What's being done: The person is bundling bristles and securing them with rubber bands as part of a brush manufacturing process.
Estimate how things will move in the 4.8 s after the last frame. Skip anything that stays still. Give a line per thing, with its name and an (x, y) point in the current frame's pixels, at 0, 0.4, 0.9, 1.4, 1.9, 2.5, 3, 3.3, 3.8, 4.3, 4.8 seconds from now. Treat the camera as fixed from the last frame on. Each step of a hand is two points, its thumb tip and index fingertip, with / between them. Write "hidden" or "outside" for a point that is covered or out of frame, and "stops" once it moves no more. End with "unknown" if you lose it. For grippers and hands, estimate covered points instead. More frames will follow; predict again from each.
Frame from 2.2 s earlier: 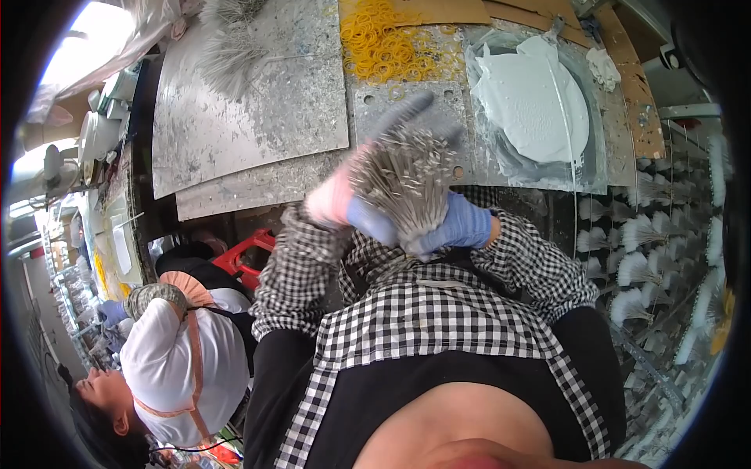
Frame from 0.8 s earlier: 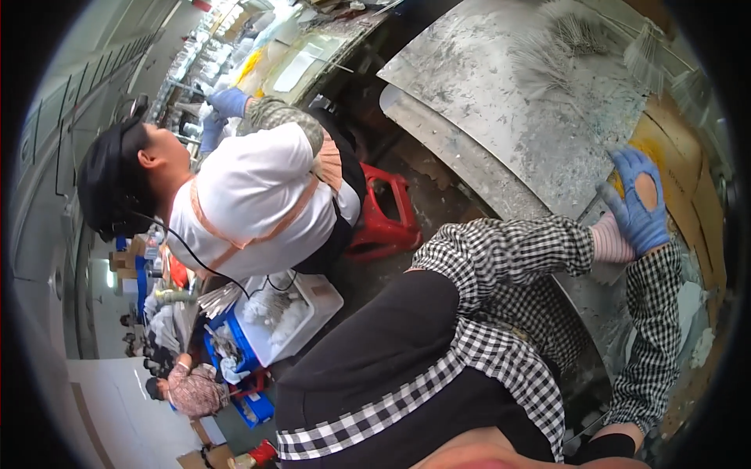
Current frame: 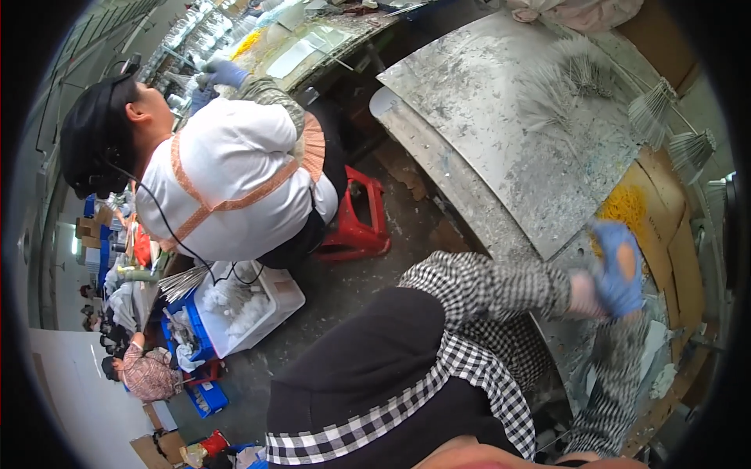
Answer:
bundle of grey bristles: hidden hidden hidden (587, 277) (578, 279) (565, 338) (571, 280) (572, 270) (577, 257) (574, 279) (561, 325)
left hand: (609, 311)/(625, 297) (602, 313)/(617, 299) (583, 322)/(598, 308) (593, 309)/(602, 287) (584, 310)/(594, 292) (550, 384)/(616, 334) (590, 300)/(604, 282) (591, 267)/(592, 252) (588, 280)/(591, 266) (585, 305)/(594, 290) (563, 368)/(619, 321)
right hand: (567, 261)/(579, 220) (541, 288)/(558, 249) (542, 294)/(568, 236) (576, 312)/(642, 255) (535, 299)/(600, 277) (519, 356)/(551, 303) (538, 293)/(579, 275) (560, 311)/(582, 296) (548, 311)/(576, 297) (541, 286)/(596, 272) (512, 345)/(541, 303)

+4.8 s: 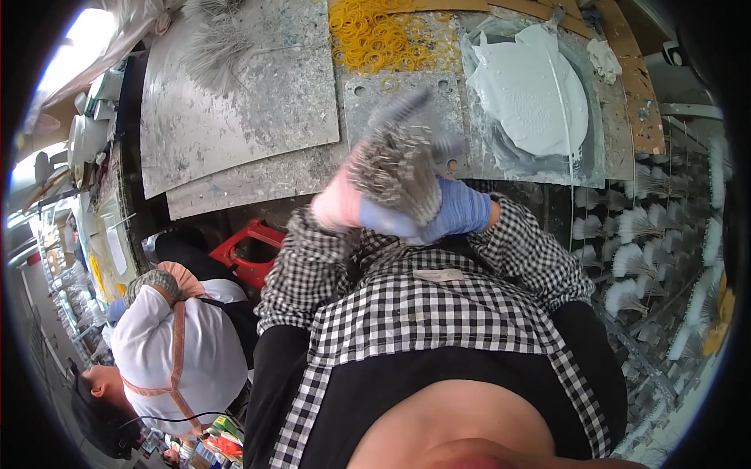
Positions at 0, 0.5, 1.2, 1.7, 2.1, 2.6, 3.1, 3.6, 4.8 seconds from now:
bundle of grey bristles: (399, 174) (395, 129) (375, 132) (376, 139) (350, 118) (392, 147) (406, 185) (412, 185) (465, 84)
yellow rubber band: hidden hidden hidden hidden hidden (433, 144) (423, 124) (422, 149) hidden
left hand: (440, 208)/(437, 99) (423, 133)/(416, 114) (411, 130)/(403, 116) (395, 138)/(387, 124) (380, 119)/(378, 115) (428, 171)/(419, 150) (438, 194)/(436, 172) (440, 203)/(443, 176) (480, 110)/(455, 88)
right hand: (399, 229)/(374, 174) (393, 157)/(395, 99) (427, 142)/(416, 99) (402, 89)/(399, 79) (422, 125)/(406, 128) (408, 175)/(400, 104) (424, 104)/(392, 80) (436, 104)/(411, 102) (390, 132)/(388, 90)

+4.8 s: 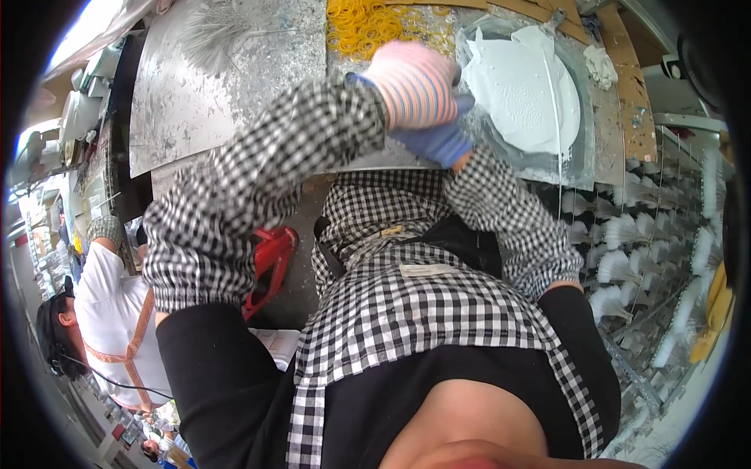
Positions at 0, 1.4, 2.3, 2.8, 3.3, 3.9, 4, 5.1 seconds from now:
bundle of grey bristles: (453, 77) hidden (512, 97) (520, 100) (549, 100) (377, 115) (381, 117) (372, 107)
left hand: (467, 103)/(442, 80) (572, 103)/(547, 92) (574, 106)/(556, 93) (572, 109)/(553, 96) (585, 47)/(560, 37) (380, 125)/(391, 97) (368, 118)/(389, 95) (402, 145)/(390, 111)
right hand: (374, 122)/(376, 81) (488, 88)/(496, 75) (490, 95)/(490, 82) (478, 81)/(499, 66) (515, 90)/(521, 76) (430, 259)/(403, 244) (437, 279)/(409, 266) (415, 467)/(417, 460)

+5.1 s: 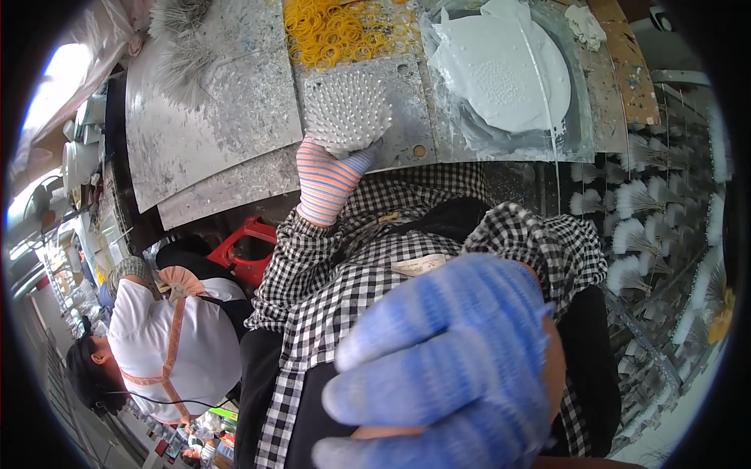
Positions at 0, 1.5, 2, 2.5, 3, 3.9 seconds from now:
bundle of grey bristles: (347, 113) (359, 132) (382, 125) (448, 62) (515, 71) (462, 51)
yellow rubber band: hidden hidden (349, 81) (448, 18) (501, 67) hidden
left hand: (383, 145)/(366, 113) (368, 158)/(371, 135) (372, 85)/(374, 72) (485, 47)/(472, 33) (520, 84)/(529, 60) (499, 12)/(493, 1)
right hand: outside/(357, 466) (510, 179)/(503, 174) (494, 136)/(491, 120) (472, 102)/(474, 81) (493, 76)/(497, 42) (504, 68)/(501, 52)

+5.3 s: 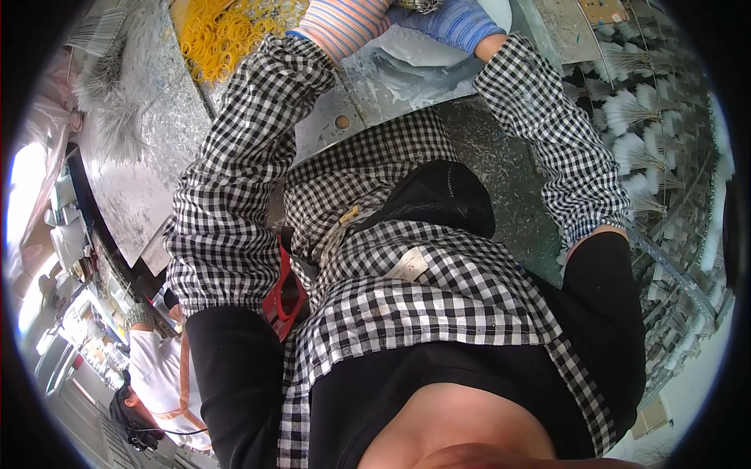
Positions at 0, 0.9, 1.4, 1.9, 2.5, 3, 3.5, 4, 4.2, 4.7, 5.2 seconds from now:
bundle of grey bristles: (417, 6) (309, 118) (321, 127) (305, 117) (298, 105) (312, 45) (346, 32) (420, 7) (420, 9) (420, 10) (351, 16)
yellow rubber band: hidden hidden (266, 114) (265, 83) (255, 71) (276, 10) (347, 3) (407, 7) (413, 8) (407, 9) hidden
left hand: (408, 8)/outside (334, 126)/(328, 109) (273, 119)/(320, 88) (320, 106)/(300, 70) (306, 104)/(300, 59) (341, 50)/(323, 16) outside (402, 12)/outside (400, 15)/outside (399, 15)/outside outside
right hand: (388, 17)/outside (407, 88)/(409, 75) (398, 79)/(403, 61) (341, 133)/(348, 82) (351, 111)/(335, 92) (353, 75)/(350, 49) (377, 29)/(369, 5) (388, 15)/outside (393, 23)/outside (390, 20)/outside (372, 8)/outside

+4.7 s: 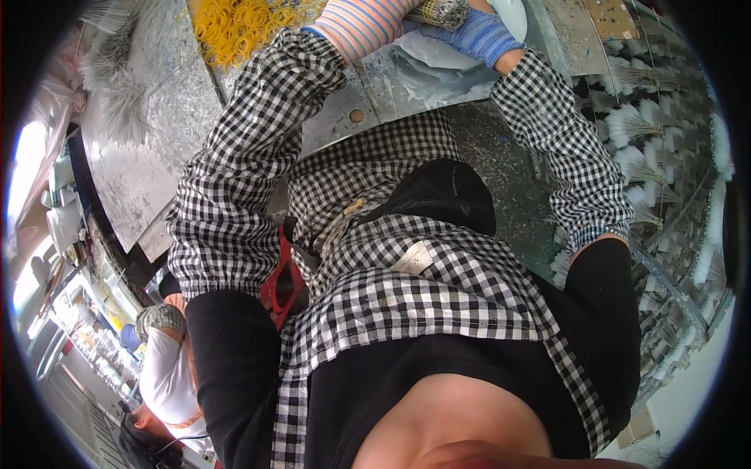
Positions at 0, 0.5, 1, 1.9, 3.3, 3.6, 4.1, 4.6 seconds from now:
bundle of grey bristles: (439, 13) (374, 13) outside outside (313, 91) (309, 110) (317, 86) (344, 34)
yellow rubber band: (427, 11) hidden hidden hidden hidden (247, 110) (270, 51) outside
left hand: (420, 16)/outside outside outside (411, 1)/outside (308, 104)/(320, 79) (250, 96)/(311, 68) (322, 64)/(321, 44) (374, 24)/outside
right hand: (409, 20)/outside (397, 7)/outside (423, 9)/outside (423, 19)/(433, 5) (431, 115)/(437, 102) (423, 117)/(429, 109) (387, 85)/(390, 69) (381, 76)/(390, 44)

